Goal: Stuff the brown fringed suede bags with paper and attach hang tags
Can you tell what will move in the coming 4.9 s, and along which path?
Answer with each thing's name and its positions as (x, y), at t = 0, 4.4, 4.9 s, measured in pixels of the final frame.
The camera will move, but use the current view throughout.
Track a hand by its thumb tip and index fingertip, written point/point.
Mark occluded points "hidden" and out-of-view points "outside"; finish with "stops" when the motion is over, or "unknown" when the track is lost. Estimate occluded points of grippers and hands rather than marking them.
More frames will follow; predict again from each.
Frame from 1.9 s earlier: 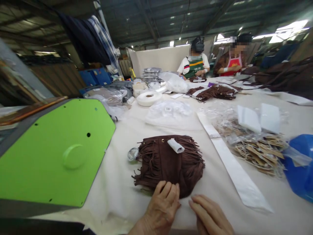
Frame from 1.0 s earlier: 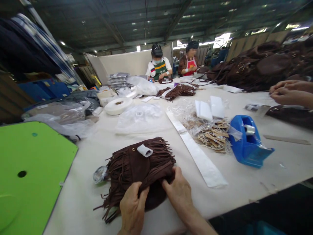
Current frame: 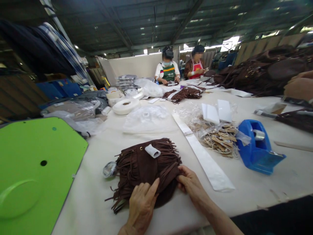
brown fringed suede bag: (148, 172) (142, 167) (144, 165)
left hand: (155, 190)/(157, 179) (121, 190)/(127, 187) (128, 183)/(127, 187)
right hand: (178, 179)/(175, 174) (131, 191)/(135, 197) (131, 191)/(135, 197)

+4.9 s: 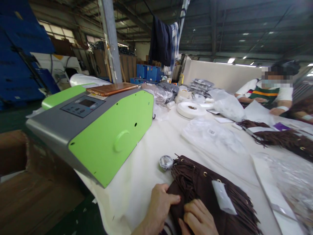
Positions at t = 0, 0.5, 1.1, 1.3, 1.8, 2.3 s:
brown fringed suede bag: (209, 201) (209, 202) (211, 216) (213, 216) (218, 215) (208, 213)
left hand: (180, 199)/(175, 200) (174, 189)/(172, 189) (176, 178)/(174, 180) (175, 177)/(172, 180) (195, 207)/(195, 200) (203, 226)/(210, 220)
right hand: (183, 214)/(186, 228) (181, 214)/(185, 228) (181, 218)/(184, 229) (180, 217)/(183, 226) (212, 222)/(204, 213) outside

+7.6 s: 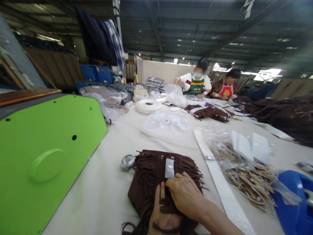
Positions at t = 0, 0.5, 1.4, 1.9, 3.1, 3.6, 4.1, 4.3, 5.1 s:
brown fringed suede bag: (164, 189) (167, 189) (168, 192) (169, 191) (169, 189) (171, 182) (170, 185) (171, 185) (173, 190)
left hand: (184, 203)/(185, 188) (185, 212)/(191, 200) (178, 211)/(185, 192) (181, 208)/(181, 190) (139, 159)/(141, 160) (143, 167)/(145, 164) (150, 218)/(148, 201) (137, 210)/(128, 200) (148, 190)/(140, 188)
right hand: (171, 188)/(168, 194) (202, 197)/(195, 187) unknown

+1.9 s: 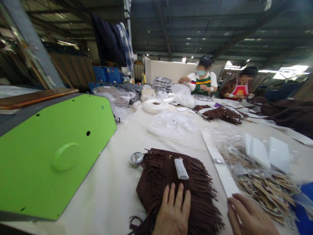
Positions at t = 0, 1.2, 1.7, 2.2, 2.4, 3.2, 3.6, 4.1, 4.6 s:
brown fringed suede bag: (176, 191) (177, 189) (179, 183) (178, 185) (178, 185) (180, 190) (178, 190) (178, 191) (176, 192)
left hand: (188, 209)/(188, 191) (147, 157)/(149, 158) (150, 165)/(153, 162) (157, 215)/(155, 199) (145, 206)/(136, 195) (156, 188)/(147, 186) (161, 220)/(166, 192) (107, 194)/(120, 178) (170, 218)/(176, 202)
right hand: (224, 207)/(219, 201) (175, 205)/(172, 192) unknown

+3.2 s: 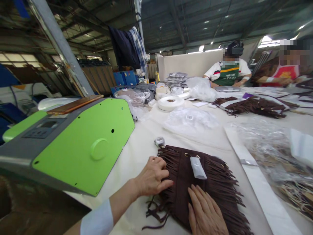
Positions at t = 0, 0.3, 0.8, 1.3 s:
left hand: (171, 183)/(163, 180) (177, 213)/(181, 188) (129, 183)/(138, 170) (186, 214)/(193, 200)
right hand: (192, 206)/(189, 190) (192, 207)/(188, 190) (194, 205)/(189, 189) (200, 221)/(192, 206)

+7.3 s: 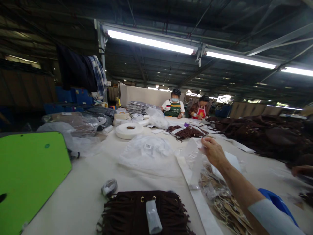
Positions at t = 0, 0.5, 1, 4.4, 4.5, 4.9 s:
brown fringed suede bag: (146, 219) (142, 216) (138, 214) (146, 233) outside outside
translucent white paper strip: (197, 170) (177, 198) outside hidden outside outside
right hand: (200, 138)/(200, 142) (202, 175)/(199, 167) outside/(167, 232) unknown

